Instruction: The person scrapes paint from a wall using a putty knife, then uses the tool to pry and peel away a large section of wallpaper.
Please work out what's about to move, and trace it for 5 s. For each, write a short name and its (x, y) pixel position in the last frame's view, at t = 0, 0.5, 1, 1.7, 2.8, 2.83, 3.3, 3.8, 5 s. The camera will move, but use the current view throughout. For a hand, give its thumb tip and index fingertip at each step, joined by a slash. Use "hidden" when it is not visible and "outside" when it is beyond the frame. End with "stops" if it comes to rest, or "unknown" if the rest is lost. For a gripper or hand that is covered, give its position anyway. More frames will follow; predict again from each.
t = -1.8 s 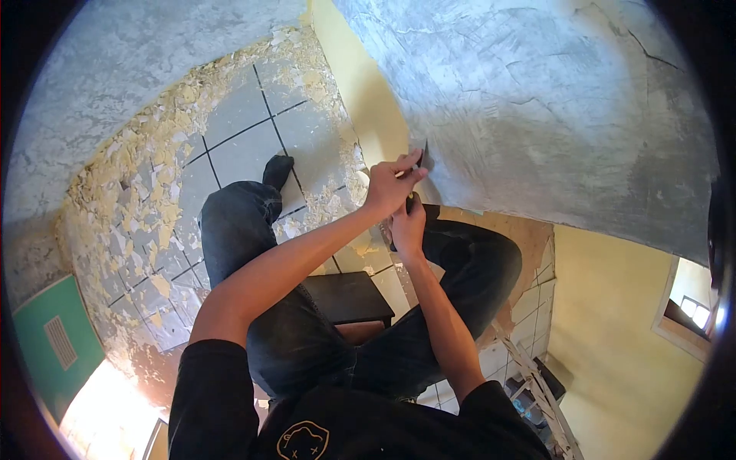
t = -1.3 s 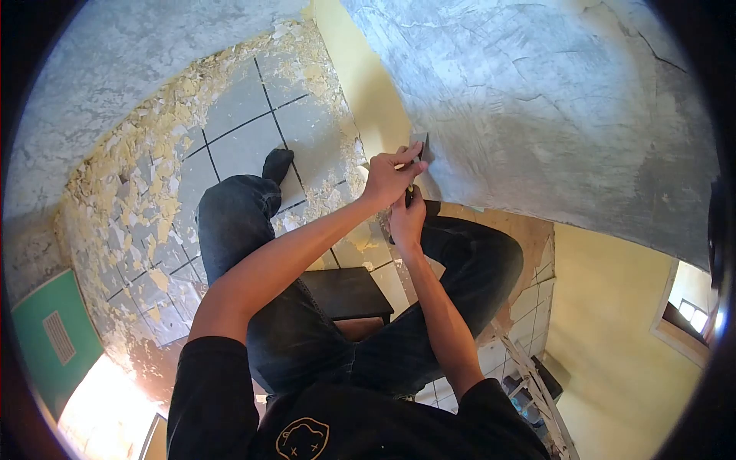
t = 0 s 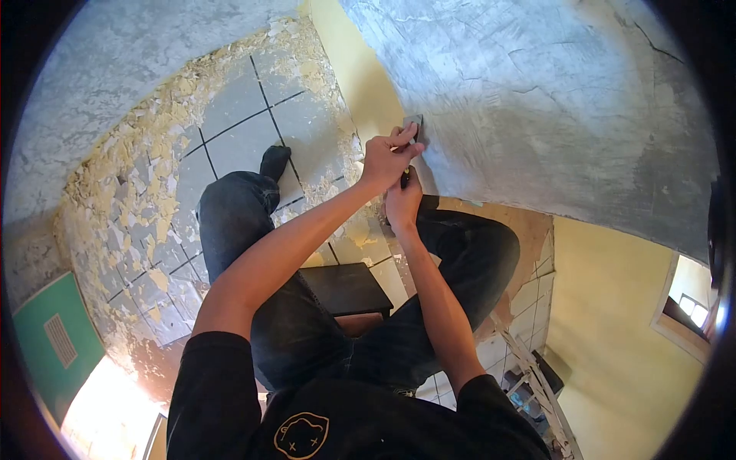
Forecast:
left hand: (422, 147)/(414, 126) (419, 150)/(416, 129) (422, 143)/(418, 122) (419, 139)/(408, 166) (422, 134)/(412, 161) stops
right hand: (394, 170)/(394, 172) (389, 170)/(397, 171) (392, 171)/(392, 174) (398, 174)/(399, 177) (417, 159)/(405, 169) stops

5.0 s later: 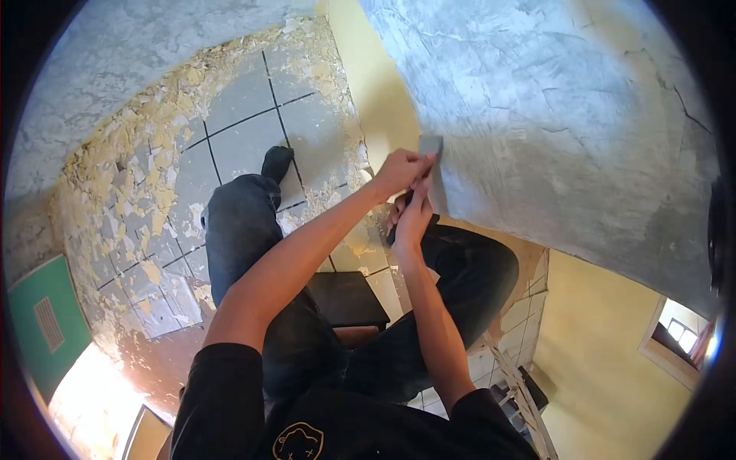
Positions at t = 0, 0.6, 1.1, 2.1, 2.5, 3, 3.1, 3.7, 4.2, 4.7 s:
putty knife with black handle: (415, 186) (412, 181) (411, 183) (413, 187) (414, 196) (411, 171) stops
left hand: (435, 153)/(422, 178) (432, 147)/(418, 172) (432, 150)/(418, 174) (432, 152)/(416, 176) (433, 168)/(417, 189) (423, 137)/(415, 160) (425, 146)/(412, 169) stops
right hand: (428, 179)/(406, 189) (428, 175)/(405, 186) (425, 176)/(401, 187) (425, 178)/(402, 192) (424, 191)/(400, 198) (422, 164)/(400, 178) (419, 171)/(397, 184) (415, 169)/(393, 182) (421, 172)/(398, 187) (422, 169)/(398, 184)

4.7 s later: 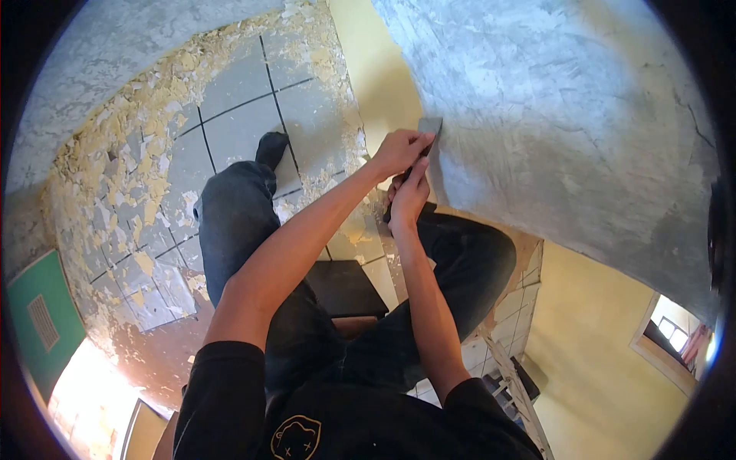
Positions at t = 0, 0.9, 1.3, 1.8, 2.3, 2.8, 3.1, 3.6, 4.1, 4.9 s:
right hand: (427, 159)/(401, 173) (426, 159)/(401, 176) (426, 158)/(402, 174) (426, 152)/(400, 169) (429, 153)/(404, 170) (422, 150)/(399, 167) (424, 145)/(400, 157) (429, 153)/(403, 165) (423, 150)/(404, 163) (423, 168)/(401, 180)

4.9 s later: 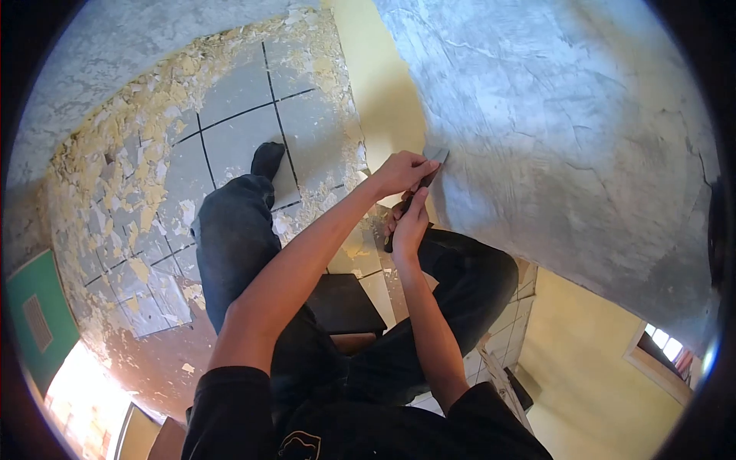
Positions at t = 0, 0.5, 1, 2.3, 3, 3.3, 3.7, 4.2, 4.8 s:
putty knife with black handle: (415, 193) (424, 238) (420, 226) (414, 216) (415, 203) (417, 226) (417, 208) (415, 223) (417, 213)
left hand: (438, 163)/(423, 183) (441, 210)/(427, 225) (435, 199)/(425, 210) (438, 176)/(428, 188) (432, 174)/(423, 183) (432, 201)/(421, 209) (434, 182)/(425, 189) (433, 197)/(422, 206) (434, 183)/(422, 189)
right hand: (426, 190)/(403, 201) (435, 234)/(414, 244) (427, 222)/(404, 232) (422, 213)/(401, 229) (427, 198)/(405, 216) (426, 224)/(403, 236) (429, 205)/(406, 218) (424, 221)/(402, 232) (428, 208)/(407, 225)

